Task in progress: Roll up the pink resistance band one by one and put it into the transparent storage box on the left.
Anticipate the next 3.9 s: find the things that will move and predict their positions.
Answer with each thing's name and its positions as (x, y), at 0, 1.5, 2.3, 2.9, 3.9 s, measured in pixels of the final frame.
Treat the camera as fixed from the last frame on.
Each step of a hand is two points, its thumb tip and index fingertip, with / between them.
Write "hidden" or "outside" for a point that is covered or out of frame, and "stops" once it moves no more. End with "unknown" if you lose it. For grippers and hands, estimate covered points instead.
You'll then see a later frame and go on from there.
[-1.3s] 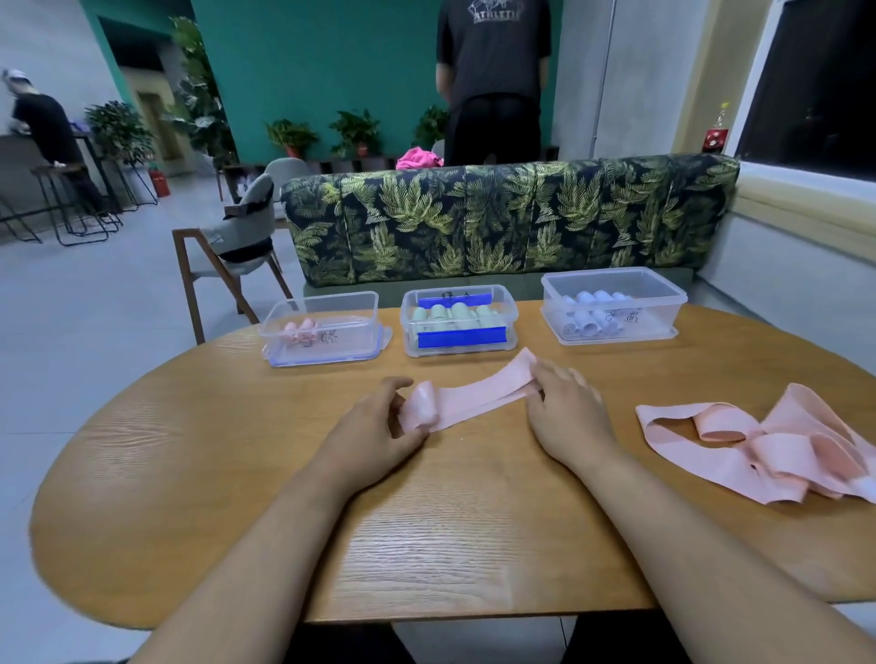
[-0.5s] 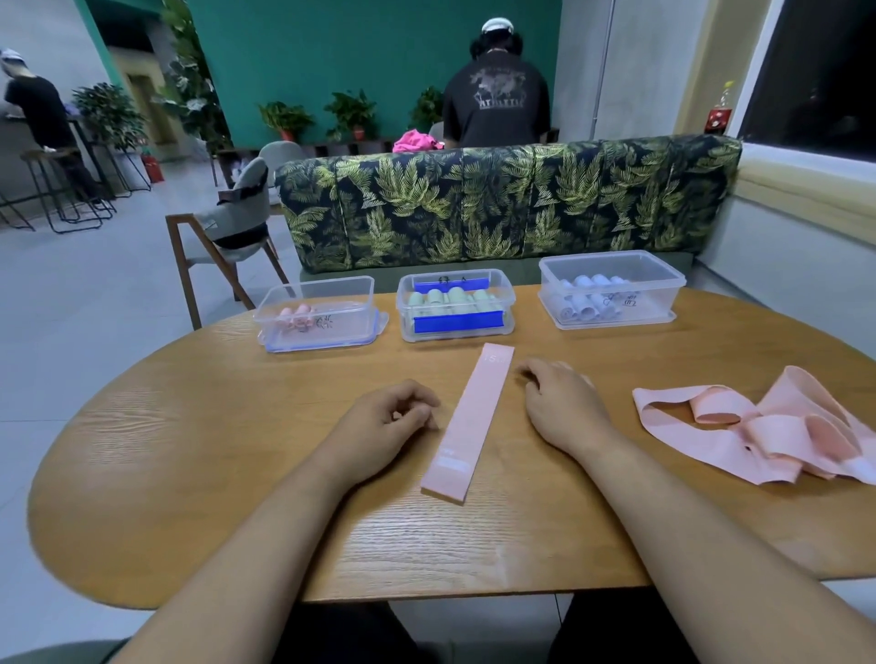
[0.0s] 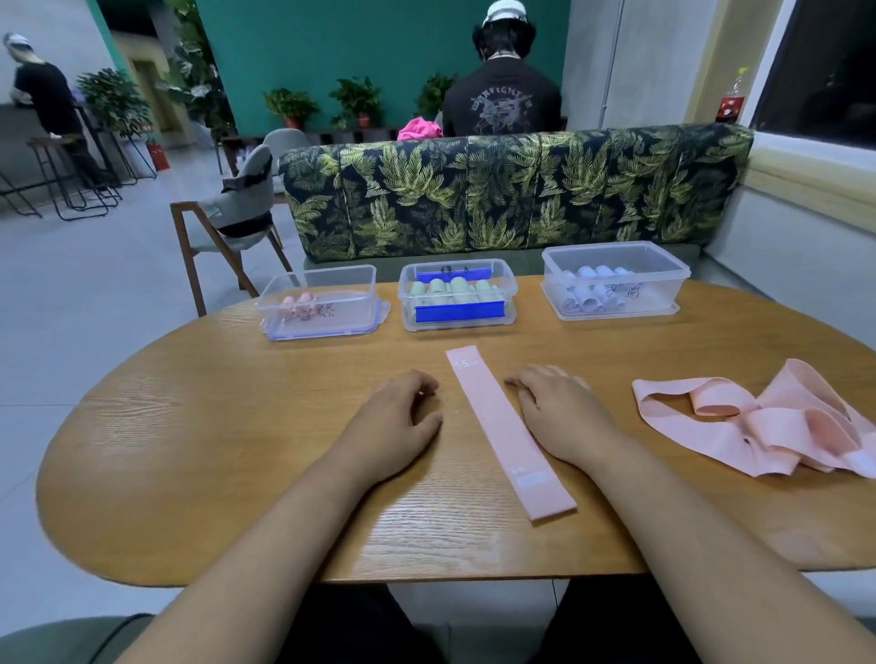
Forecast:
pink resistance band: (504, 426) (504, 455) (511, 465) (512, 466) (505, 458)
left hand: (437, 413)/(438, 389) (495, 505)/(495, 504) (491, 510)/(493, 504) (487, 509)/(498, 508) (496, 504)/(502, 501)
right hand: (526, 389)/(505, 376) (516, 507)/(512, 504) (524, 508)/(514, 507) (533, 516)/(515, 522) (529, 514)/(510, 509)

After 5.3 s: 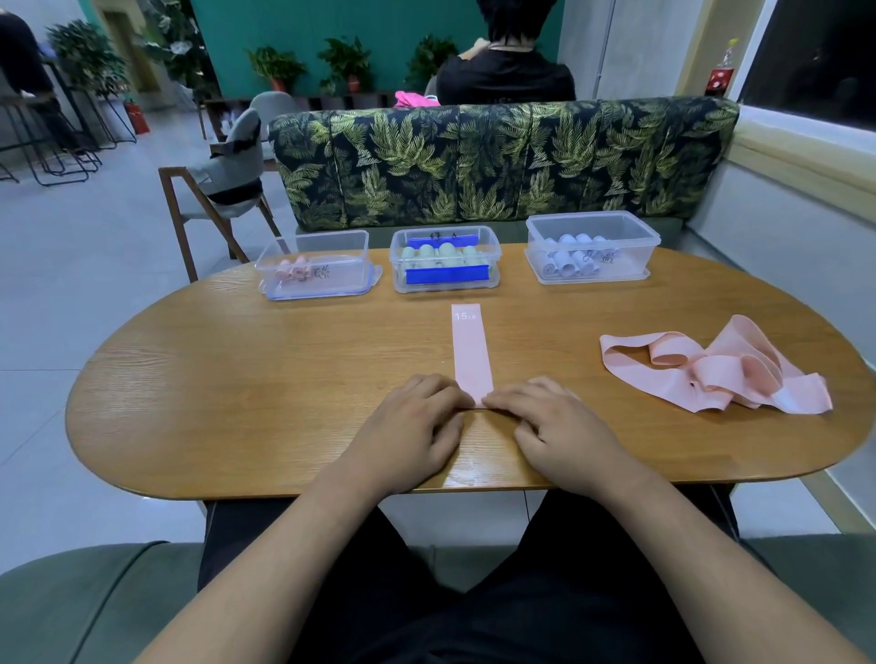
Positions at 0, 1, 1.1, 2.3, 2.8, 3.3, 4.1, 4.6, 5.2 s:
pink resistance band: (472, 356) (470, 348) (470, 345) (467, 329) (466, 323) (466, 321) (466, 312) (465, 308) (464, 304)
left hand: (459, 417)/(471, 403) (457, 408)/(471, 383) (457, 404)/(469, 380) (456, 357)/(459, 352) (456, 345)/(457, 344) (451, 350)/(459, 340) (452, 349)/(464, 328) (450, 329)/(457, 311) (456, 316)/(454, 304)
right hand: (525, 425)/(484, 402) (515, 398)/(482, 374) (520, 395)/(488, 369) (486, 356)/(481, 353) (488, 347)/(487, 342) (489, 338)/(484, 334) (498, 334)/(482, 313) (491, 324)/(475, 317) (472, 311)/(469, 301)

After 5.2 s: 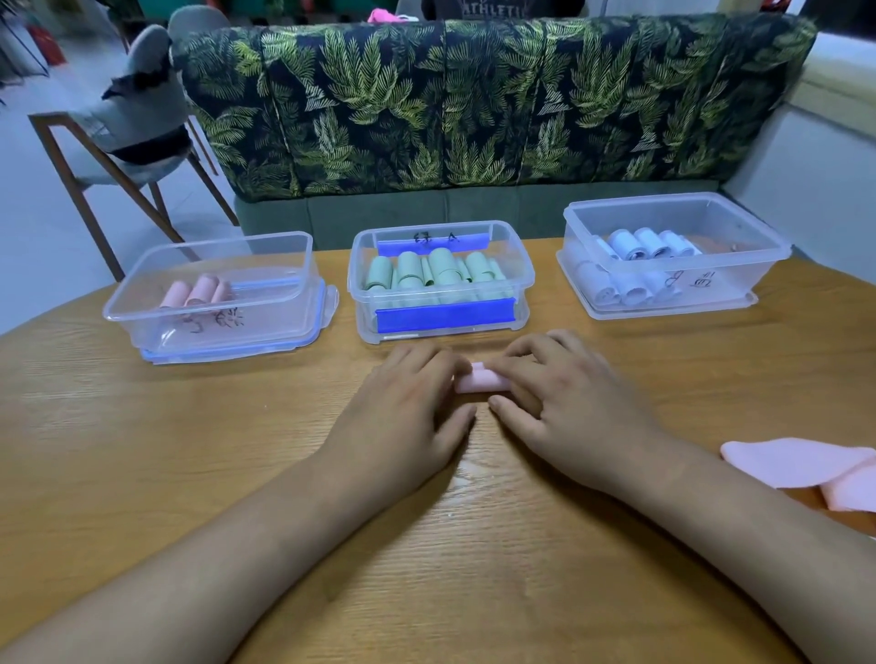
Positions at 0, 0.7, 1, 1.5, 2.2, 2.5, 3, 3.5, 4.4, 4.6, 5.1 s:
pink resistance band: (480, 379) (486, 366) (488, 366) (481, 377) (244, 315) (232, 260) (234, 288) stops
left hand: (468, 408)/(463, 379) (458, 361)/(476, 352) (470, 380)/(466, 346) (474, 387)/(472, 350) (211, 361)/(181, 292) (147, 339)/(153, 318) (154, 347)/(152, 338) (156, 344)/(155, 339) (149, 340)/(153, 331) (162, 342)/(168, 338) (487, 488)/(490, 492)
right hand: (496, 398)/(486, 368) (486, 377)/(473, 367) (507, 354)/(480, 353) (481, 372)/(478, 372) (237, 317)/(249, 319) (222, 257)/(246, 256) (226, 284)/(239, 286) (224, 285)/(239, 288) (207, 259)/(221, 271) (227, 266)/(242, 288) (586, 434)/(589, 459)

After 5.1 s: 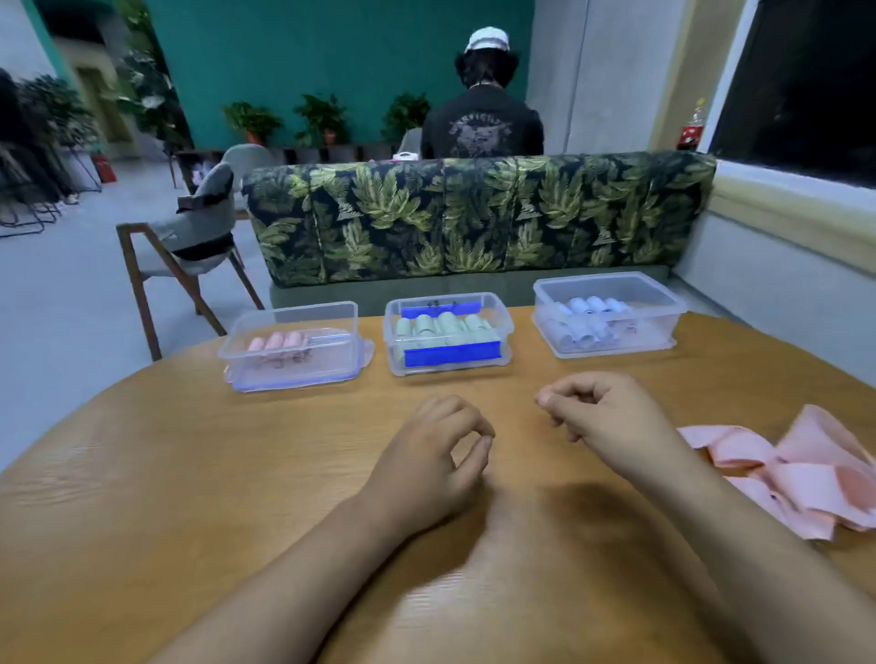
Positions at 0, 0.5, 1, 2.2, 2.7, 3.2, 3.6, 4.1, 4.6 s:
pink resistance band: (746, 465) (675, 471) (521, 431) (490, 449) (492, 384) (470, 425) (479, 467) (473, 471) (471, 470)
left hand: (484, 438)/(486, 440) (695, 460)/(663, 429) (481, 420)/(494, 430) (484, 431)/(466, 443) (517, 296)/(514, 300) (433, 295)/(432, 299) (413, 449)/(415, 439) (434, 465)/(440, 442) (483, 602)/(486, 565)
right hand: (539, 399)/(541, 412) (804, 502)/(777, 488) (657, 474)/(633, 460) (572, 444)/(555, 441) (517, 396)/(511, 336) (505, 466)/(492, 462) (551, 477)/(529, 465) (542, 523)/(524, 522) (552, 563)/(531, 561)

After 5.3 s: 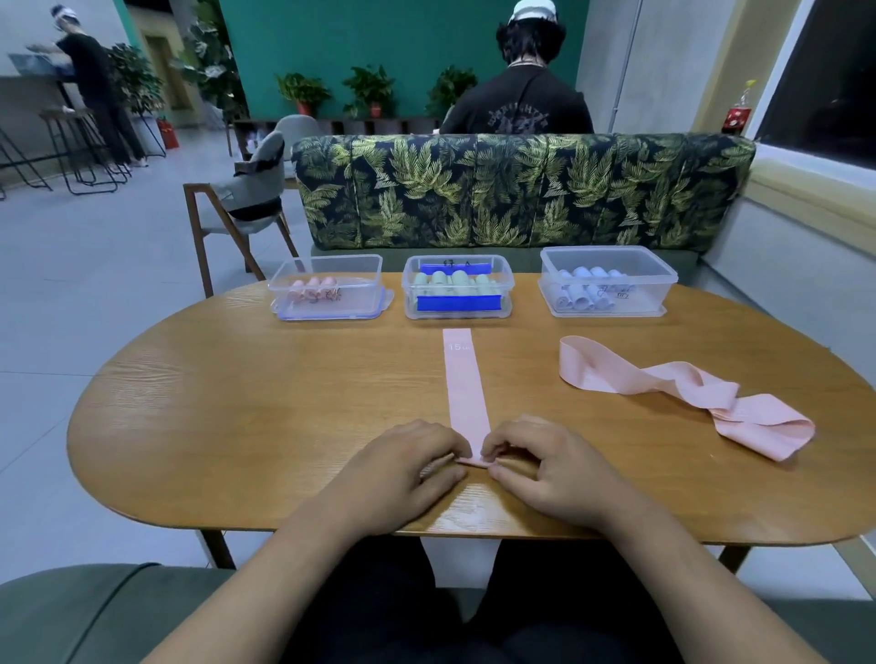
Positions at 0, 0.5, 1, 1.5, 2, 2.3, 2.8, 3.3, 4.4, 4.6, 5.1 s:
left hand: (462, 468)/(466, 454) (465, 468)/(467, 466) (456, 443)/(457, 423) (438, 438)/(448, 408) (459, 453)/(464, 448) (463, 462)/(461, 462) (464, 474)/(469, 470) (462, 476)/(464, 471) (467, 467)/(466, 466) (464, 462)/(465, 461) (460, 457)/(460, 453)

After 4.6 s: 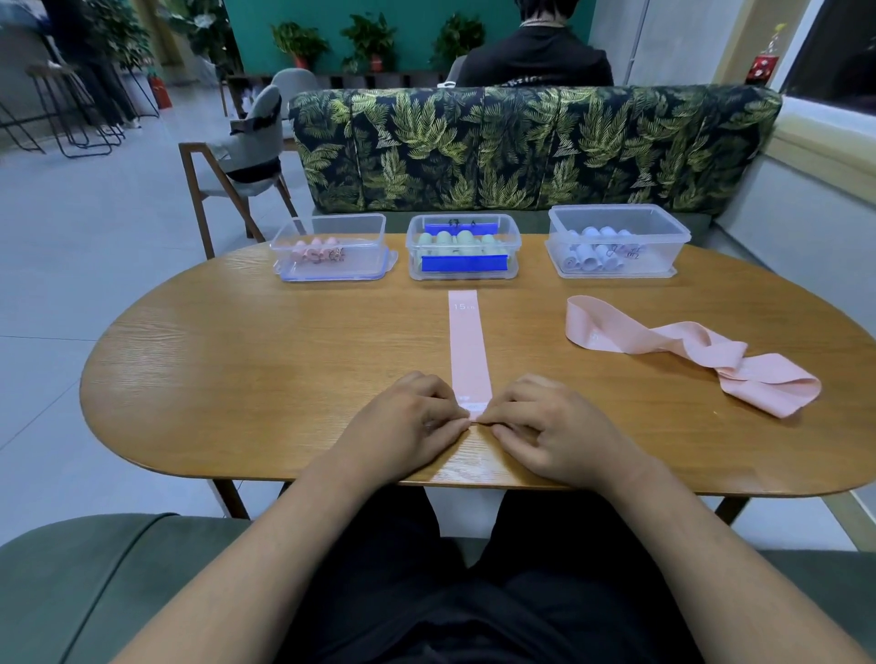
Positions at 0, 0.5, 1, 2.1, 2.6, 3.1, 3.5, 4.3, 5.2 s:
pink resistance band: (468, 355) (469, 353) (468, 350) (468, 344) (468, 341) (468, 339) (466, 336) (467, 327) (465, 321)
left hand: (469, 420)/(470, 419) (466, 415)/(465, 412) (463, 411)/(467, 400) (447, 406)/(464, 379) (440, 405)/(455, 384) (443, 400)/(470, 364) (442, 401)/(463, 388) (461, 356)/(476, 350) (462, 354)/(458, 347)
right hand: (499, 426)/(478, 420) (497, 420)/(478, 413) (500, 417)/(477, 403) (501, 415)/(480, 388) (497, 406)/(479, 381) (496, 397)/(476, 373) (493, 383)/(475, 365) (502, 388)/(474, 365) (490, 356)/(472, 342)

